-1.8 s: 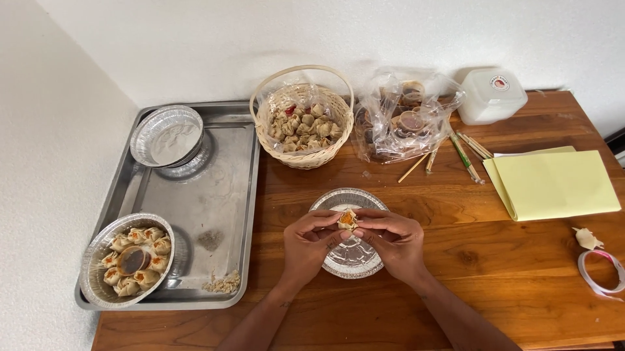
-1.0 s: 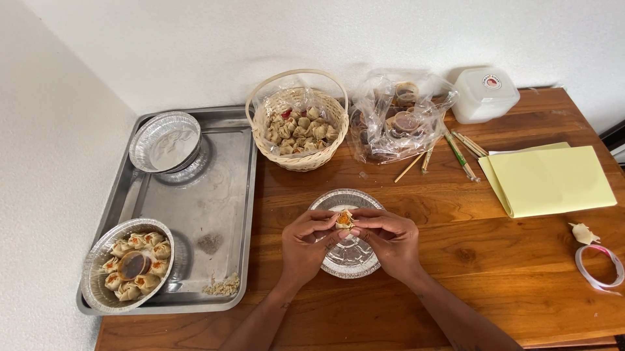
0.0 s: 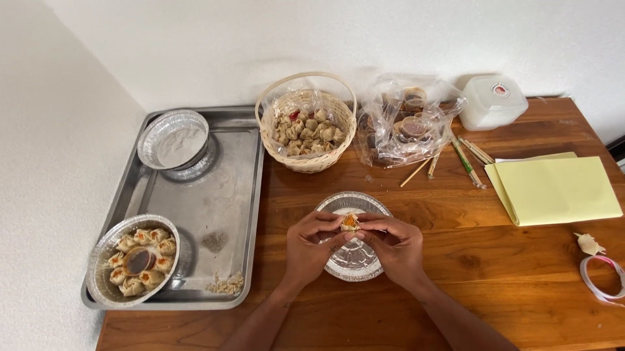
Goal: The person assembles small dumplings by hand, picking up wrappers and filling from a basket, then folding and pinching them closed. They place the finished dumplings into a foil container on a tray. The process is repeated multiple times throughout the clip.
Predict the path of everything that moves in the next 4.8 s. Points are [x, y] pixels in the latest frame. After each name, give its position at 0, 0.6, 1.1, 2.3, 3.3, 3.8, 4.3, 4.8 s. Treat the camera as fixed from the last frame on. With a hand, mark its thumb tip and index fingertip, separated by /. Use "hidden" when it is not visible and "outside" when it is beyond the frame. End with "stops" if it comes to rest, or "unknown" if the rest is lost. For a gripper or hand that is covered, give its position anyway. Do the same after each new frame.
right hand: [357, 236]/[360, 226] [357, 234]/[362, 229] [358, 235]/[362, 229] [358, 236]/[358, 224] [358, 232]/[362, 219] [354, 238]/[360, 220] [357, 231]/[362, 213] [350, 240]/[353, 224]

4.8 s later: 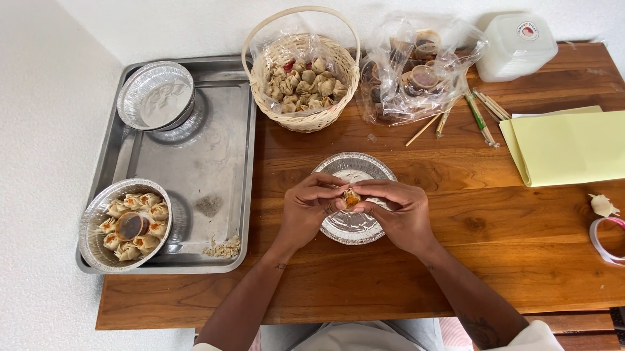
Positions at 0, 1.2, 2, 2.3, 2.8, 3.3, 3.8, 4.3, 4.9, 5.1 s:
dumpling with orange topping: [351, 197] [364, 183] [362, 186] [352, 183] [342, 180] stops
left hand: [349, 203]/[346, 188] [354, 209]/[364, 195] [326, 196]/[345, 180] [324, 193]/[338, 185] [316, 186]/[325, 172] [308, 183]/[312, 168] [306, 176]/[313, 172] [300, 175]/[309, 173] [293, 170]/[300, 170] [295, 170]/[303, 170]
right hand: [351, 205]/[355, 189] [361, 199]/[367, 170] [362, 200]/[363, 177] [352, 195]/[347, 176] [374, 155]/[365, 152] [294, 182]/[287, 154] [183, 249]/[182, 243] [189, 242]/[200, 250] [200, 236]/[199, 243] [203, 238]/[211, 245]

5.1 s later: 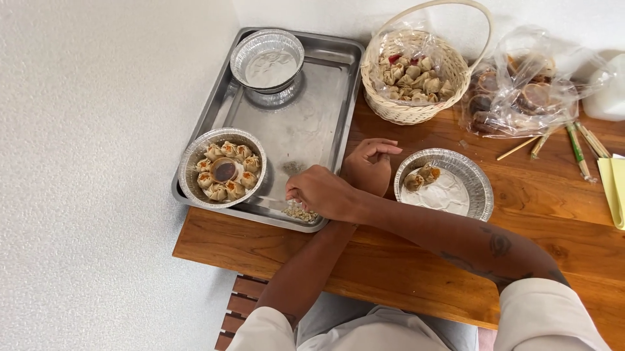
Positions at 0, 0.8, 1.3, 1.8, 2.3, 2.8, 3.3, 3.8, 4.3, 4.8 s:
left hand: [389, 151]/[402, 152] [381, 148]/[397, 155] [389, 152]/[404, 164] [390, 152]/[405, 164] [392, 155]/[407, 167] [398, 161]/[410, 173] [396, 152]/[408, 166] [397, 164]/[415, 173] [400, 163]/[416, 172] [397, 165]/[418, 166]
right hand: [290, 193]/[292, 201] [286, 206]/[299, 213] [286, 208]/[296, 216] [282, 202]/[287, 206] [289, 199]/[294, 202] [287, 201]/[293, 206] [281, 203]/[296, 204] [292, 207]/[298, 209] [293, 201]/[297, 200] [290, 198]/[296, 198]

